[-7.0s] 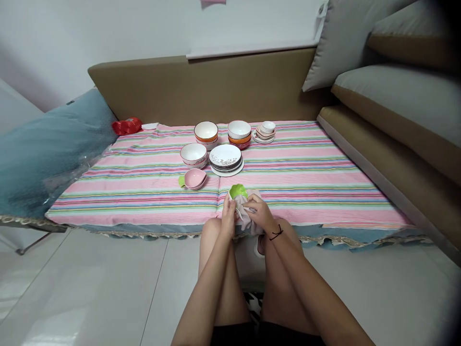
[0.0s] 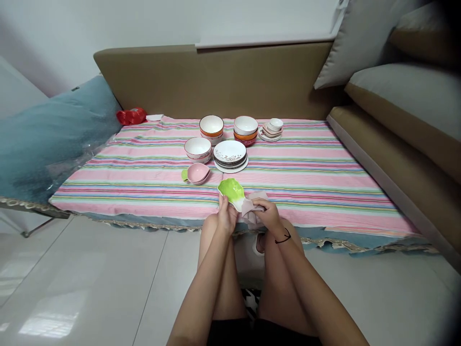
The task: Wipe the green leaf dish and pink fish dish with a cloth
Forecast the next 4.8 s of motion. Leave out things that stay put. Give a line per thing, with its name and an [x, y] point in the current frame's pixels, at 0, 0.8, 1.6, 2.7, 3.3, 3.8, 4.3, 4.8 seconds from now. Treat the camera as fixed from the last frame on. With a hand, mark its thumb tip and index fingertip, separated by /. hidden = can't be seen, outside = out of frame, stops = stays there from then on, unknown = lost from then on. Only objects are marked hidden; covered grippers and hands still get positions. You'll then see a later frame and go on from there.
right hand: [251, 208]/[250, 206] [248, 207]/[250, 203] [247, 209]/[247, 203] [240, 218]/[235, 215] unknown

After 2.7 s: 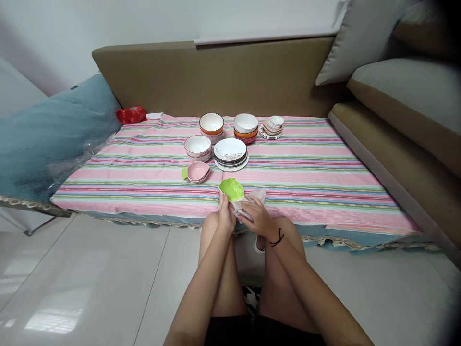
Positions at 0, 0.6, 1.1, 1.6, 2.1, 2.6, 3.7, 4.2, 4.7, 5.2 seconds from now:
green leaf-shaped dish: hidden [233, 191] [232, 193] [233, 191] [229, 193] [245, 203] [251, 206] [250, 212] stops
pale pink cloth: [250, 204] [250, 204] [250, 204] [249, 203] [251, 208] [263, 205] [265, 205] [262, 207] stops

